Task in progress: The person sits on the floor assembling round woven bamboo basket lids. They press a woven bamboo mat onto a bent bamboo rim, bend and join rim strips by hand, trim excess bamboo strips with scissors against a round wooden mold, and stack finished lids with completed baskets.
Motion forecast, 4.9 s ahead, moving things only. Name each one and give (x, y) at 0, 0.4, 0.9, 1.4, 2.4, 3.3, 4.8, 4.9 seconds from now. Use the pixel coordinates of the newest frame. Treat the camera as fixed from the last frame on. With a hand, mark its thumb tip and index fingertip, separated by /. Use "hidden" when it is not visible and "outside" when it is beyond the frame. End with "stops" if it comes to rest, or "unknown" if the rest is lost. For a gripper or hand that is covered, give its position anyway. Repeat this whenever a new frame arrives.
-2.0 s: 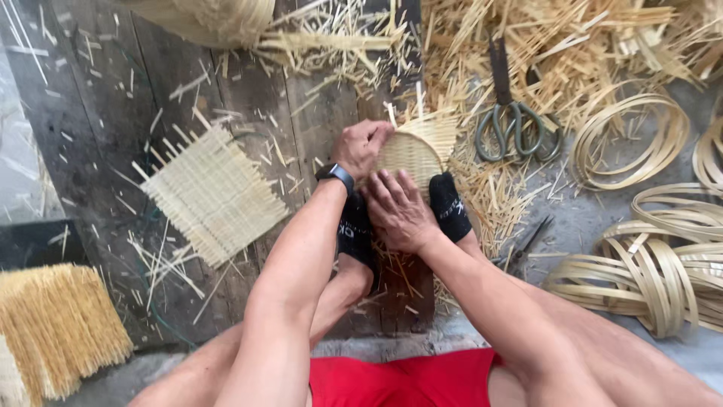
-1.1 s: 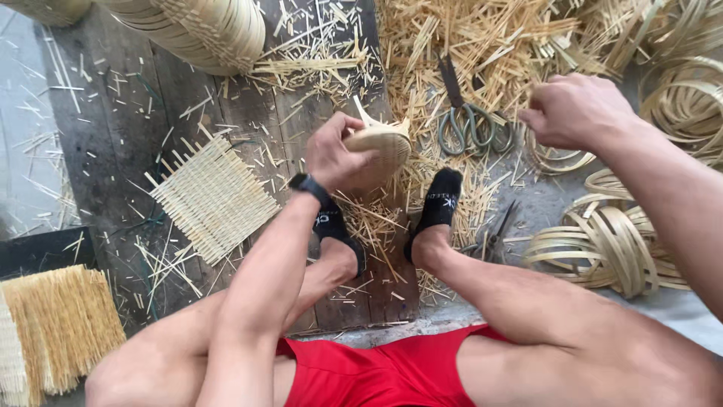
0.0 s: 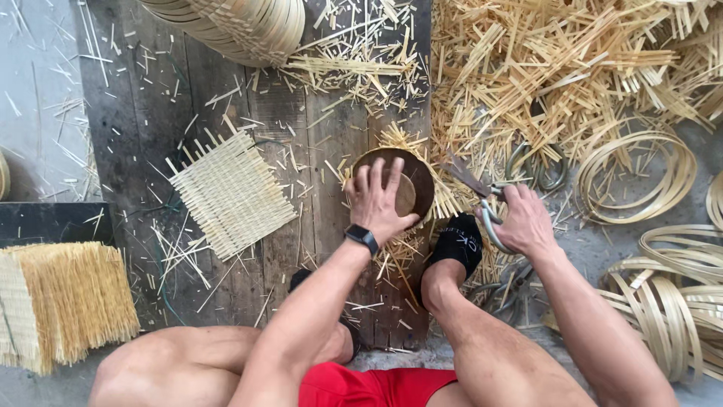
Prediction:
round dark wooden mold: (395, 188) (393, 185) (390, 187) (395, 173) (388, 188) (385, 191) (388, 196) (388, 196)
large green-handled scissors: (488, 196) (472, 176) (462, 171) (457, 156) (459, 169) (455, 168) (454, 177) (453, 176)
left hand: (415, 218)/(390, 156) (411, 208)/(382, 160) (398, 217)/(393, 161) (414, 199)/(385, 145) (409, 214)/(385, 160) (396, 224)/(403, 169) (414, 218)/(406, 172) (412, 220)/(409, 178)
right hand: (477, 212)/(505, 203) (485, 176)/(498, 172) (470, 183)/(491, 168) (467, 173)/(489, 153) (470, 179)/(486, 169) (459, 180)/(481, 165) (464, 186)/(481, 178) (460, 187)/(481, 173)

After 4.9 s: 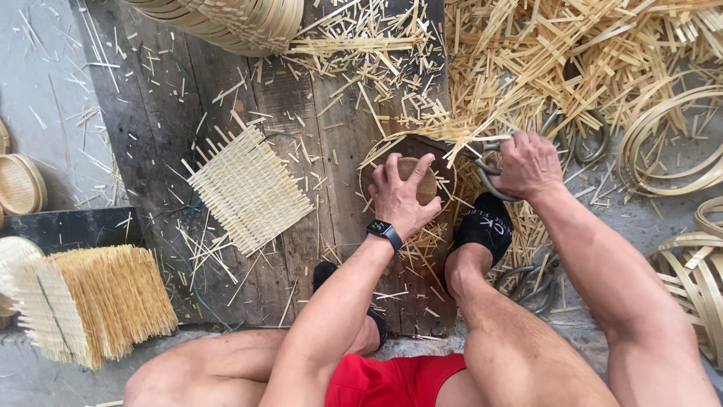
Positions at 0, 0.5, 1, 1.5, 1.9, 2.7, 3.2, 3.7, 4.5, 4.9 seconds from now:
round woven bamboo lid: (408, 180) (411, 184) (409, 182) (412, 193) (411, 193) (410, 181) (404, 175) (407, 173) (369, 161) outside
round dark wooden mold: (410, 179) (413, 184) (412, 182) (413, 197) (413, 197) (412, 181) (406, 176) (430, 181) (465, 202) (473, 192)
large green-handled scissors: (480, 151) (475, 149) (523, 135) (524, 146) stops
left hand: (437, 203)/(431, 158) (419, 224)/(443, 182) (444, 201)/(412, 150) (417, 150)/(409, 145) (377, 142)/(374, 140) (390, 207)/(390, 205) (383, 207)/(378, 196) (390, 183)/(388, 161) (421, 177)/(409, 158) (303, 41)/(312, 11)
right hand: (489, 162)/(512, 145) (485, 165)/(513, 137) (511, 158)/(552, 144) (452, 187)/(456, 186) (447, 197)/(457, 189) (446, 198)/(445, 200) (437, 200)/(436, 206) (409, 200)/(448, 156) (498, 212)/(473, 195) (507, 193)/(478, 190)

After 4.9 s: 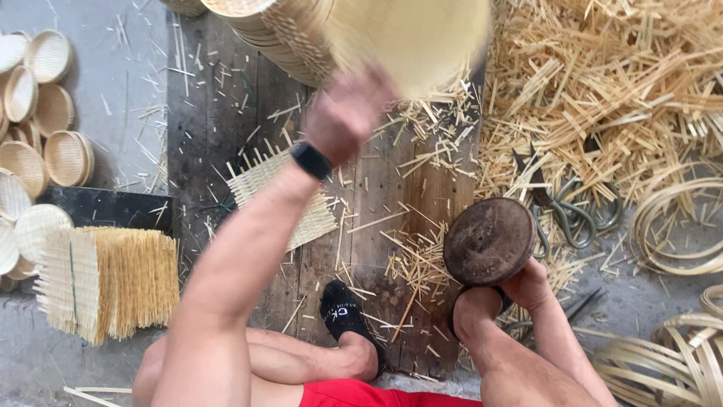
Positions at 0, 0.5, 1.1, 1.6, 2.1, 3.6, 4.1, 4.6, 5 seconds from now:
round woven bamboo lid: (409, 34) outside outside outside outside (246, 40) hidden hidden hidden
round dark wooden mold: (489, 241) (490, 241) (475, 233) (427, 204) stops
square woven bamboo mat: (296, 209) (296, 209) (296, 209) (296, 209) (296, 209) (296, 209) (296, 209) (281, 195) (265, 185)
tall stack of woven lids: (282, 34) (282, 34) (282, 34) (282, 34) (291, 11) (248, 45) (256, 58) stops
left hand: (364, 86)/(377, 64) outside (267, 23)/outside (228, 59)/(243, 67) (253, 53)/(288, 37) (213, 78)/(239, 73) (263, 135)/(252, 128) (310, 241)/(290, 183) (286, 221)/(295, 215)
right hand: (520, 248)/(492, 241) (521, 248)/(494, 239) (507, 241)/(483, 234) (505, 213)/(503, 212) outside/(377, 18) (357, 54)/(360, 56) (480, 201)/(495, 188) (428, 192)/(443, 157) (552, 311)/(561, 294)

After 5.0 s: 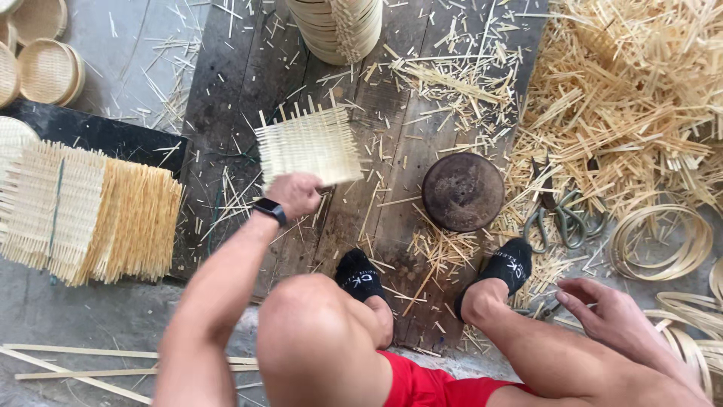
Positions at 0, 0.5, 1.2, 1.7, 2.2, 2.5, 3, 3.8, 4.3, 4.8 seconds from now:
square woven bamboo mat: (308, 148) (468, 187) (446, 205) (439, 207) (471, 207) stops
single bamboo rim hoop: hidden hidden hidden hidden hidden hidden (594, 232) (690, 379) (554, 309) (513, 238)
small bunch of bamboo hoops: (661, 242) (661, 242) (661, 242) (661, 242) (689, 268) (668, 255) outside (642, 255) stops
left hand: (313, 189)/(321, 186) (455, 227)/(465, 216) (410, 202)/(402, 194) (395, 197)/(368, 175) (405, 159)/(383, 135) (530, 235)/(521, 230) (549, 225)/(555, 223) (681, 266)/(640, 274) (521, 182)/(513, 235) (494, 165)/(488, 184)
right hand: (558, 294)/(561, 283) (529, 203)/(504, 200) (484, 216)/(488, 212) (586, 258)/(606, 253) (655, 280)/(660, 276) (646, 288)/(642, 284) outside (697, 301)/(721, 293) (536, 247)/(545, 230) (595, 198)/(580, 228)

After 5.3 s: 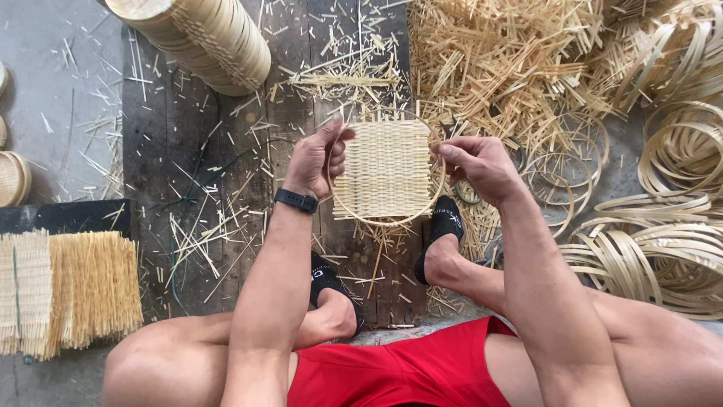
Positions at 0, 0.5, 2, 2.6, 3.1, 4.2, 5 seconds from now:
large green-handled scissors: (470, 169) (470, 169) (470, 169) (470, 169) (470, 169) (466, 170) (450, 196)
square woven bamboo mat: (383, 168) (383, 168) (379, 159) (396, 146) (386, 169) (390, 125) (395, 124)
single bamboo rim hoop: (386, 167) (382, 177) (386, 176) (392, 178) (382, 194) hidden hidden
left hand: (337, 122)/(346, 136) (345, 175)/(341, 170) (347, 178)/(343, 174) (381, 150)/(381, 150) (376, 148)/(375, 153) (404, 182)/(361, 151) (416, 185)/(382, 150)
right hand: (441, 146)/(433, 150) (417, 168)/(423, 160) (417, 162)/(425, 158) (364, 213)/(358, 185) (388, 145)/(390, 165) (468, 202)/(479, 192) (442, 210)/(465, 205)

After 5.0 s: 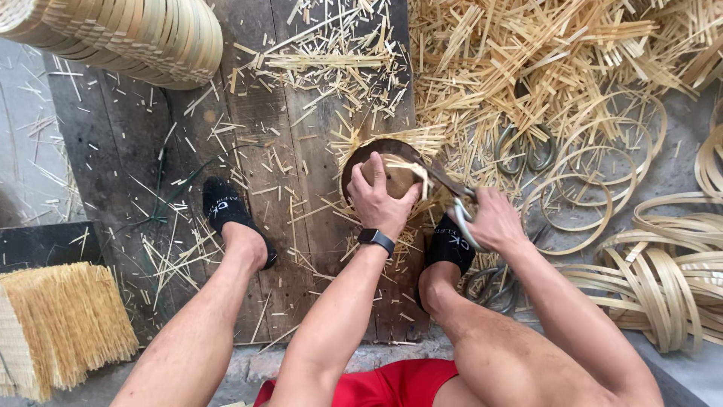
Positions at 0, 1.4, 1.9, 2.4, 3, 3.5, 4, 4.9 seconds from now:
large green-handled scissors: (460, 197) (456, 166) (451, 162) (461, 164) (450, 162) (459, 166) (460, 167) (459, 161)
square woven bamboo mat: (386, 137) (378, 142) (371, 146) (367, 151) (358, 164) (365, 153) (375, 146) (375, 150)
left hand: (418, 186)/(375, 148) (408, 212)/(395, 156) (401, 221)/(403, 165) (410, 214)/(392, 163) (412, 205)/(392, 160) (396, 218)/(406, 171) (401, 211)/(385, 160) (406, 215)/(402, 169)
right hand: (450, 211)/(477, 200) (469, 168)/(480, 166) (472, 165)/(480, 161) (472, 168)/(486, 162) (463, 175)/(479, 159) (474, 169)/(483, 163) (481, 170)/(488, 162) (486, 166)/(483, 160)

